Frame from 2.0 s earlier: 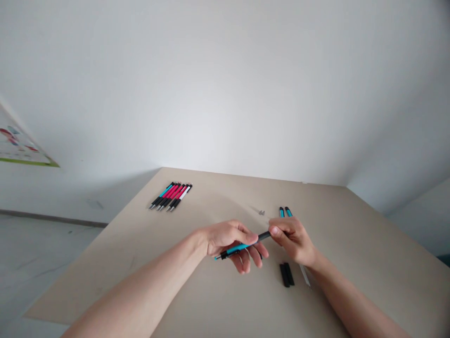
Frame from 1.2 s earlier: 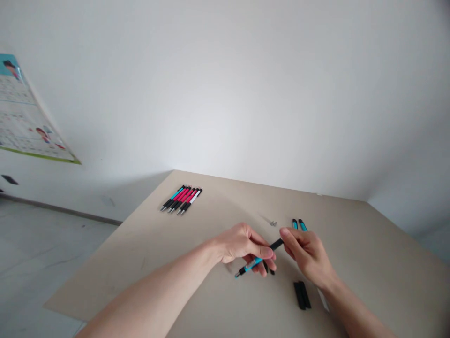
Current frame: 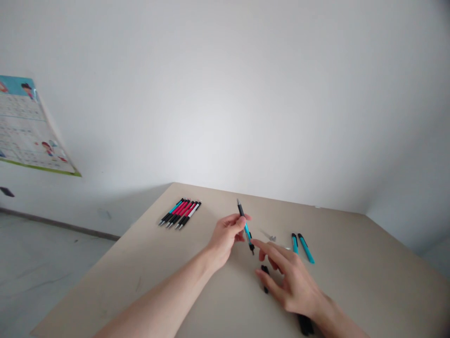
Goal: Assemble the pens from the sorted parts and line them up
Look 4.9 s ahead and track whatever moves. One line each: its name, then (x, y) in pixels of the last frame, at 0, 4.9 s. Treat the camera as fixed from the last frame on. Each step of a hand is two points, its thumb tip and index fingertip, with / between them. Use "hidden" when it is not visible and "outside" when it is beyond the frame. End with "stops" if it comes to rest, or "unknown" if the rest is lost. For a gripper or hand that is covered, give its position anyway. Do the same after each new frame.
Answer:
blue pen with black grip: (246, 226) (169, 211)
left hand: (249, 219)/(250, 221) (219, 213)/(220, 211)

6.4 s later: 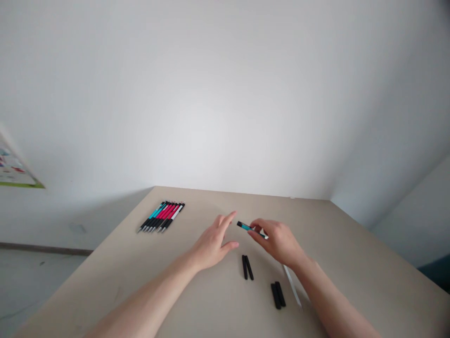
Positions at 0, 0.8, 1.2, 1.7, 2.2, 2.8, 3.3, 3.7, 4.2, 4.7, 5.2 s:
blue pen barrel: (250, 229) (233, 232) (232, 235) (232, 232) (231, 235) (231, 236) stops
small white plastic pen insert: hidden hidden hidden hidden (266, 237) (263, 234) (260, 230) (258, 229) hidden hidden hidden
left hand: (235, 243)/(237, 215) (234, 237)/(230, 243) (234, 238)/(229, 246) (231, 237)/(231, 243) (233, 236)/(232, 244) (232, 237)/(234, 242) stops
right hand: (252, 230)/(252, 229) (270, 236)/(268, 237) (264, 242)/(263, 240) (258, 239)/(260, 243) (268, 231)/(264, 231) (268, 234)/(265, 236) (270, 232)/(265, 234) (267, 230)/(261, 227) (261, 228)/(260, 231) (262, 232)/(258, 234) (267, 237)/(269, 240)

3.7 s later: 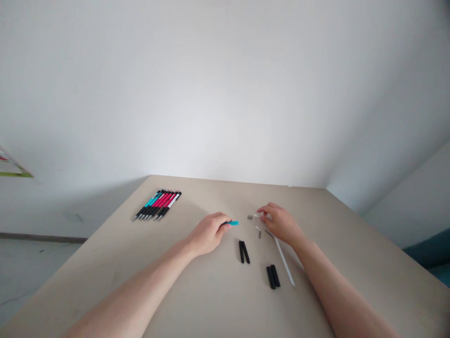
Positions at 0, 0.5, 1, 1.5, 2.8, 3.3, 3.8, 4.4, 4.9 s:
white ink refill: (284, 261) (284, 261) (284, 261) (284, 261) (268, 241) (260, 224) (277, 217) (271, 227) (267, 223)
left hand: (230, 225)/(232, 229) (229, 225)/(232, 229) (230, 227)/(233, 230) (230, 228)/(233, 230) (233, 229)/(235, 225) (226, 216)/(235, 217) (224, 218)/(230, 222) (225, 223)/(232, 224) (234, 232)/(235, 231)
right hand: (264, 217)/(258, 214) (258, 215)/(256, 218) (258, 219)/(255, 221) (264, 223)/(265, 226) (263, 229)/(269, 236) (253, 218)/(248, 216) (273, 212)/(261, 211) (257, 225)/(256, 228) (249, 215)/(251, 222)

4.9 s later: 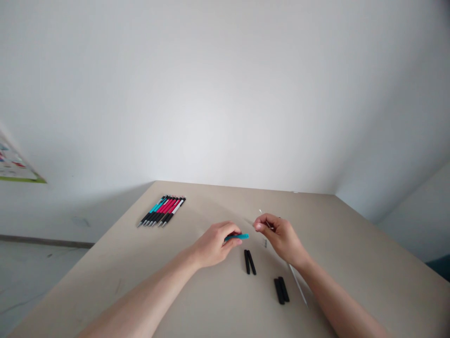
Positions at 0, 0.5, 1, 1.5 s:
white ink refill: (274, 232) (269, 234) (270, 234) (263, 236)
small white plastic pen insert: (255, 225) (248, 233) hidden hidden
right hand: (255, 223)/(256, 230) (249, 230)/(250, 236) (261, 223)/(250, 221) (252, 232)/(249, 237)

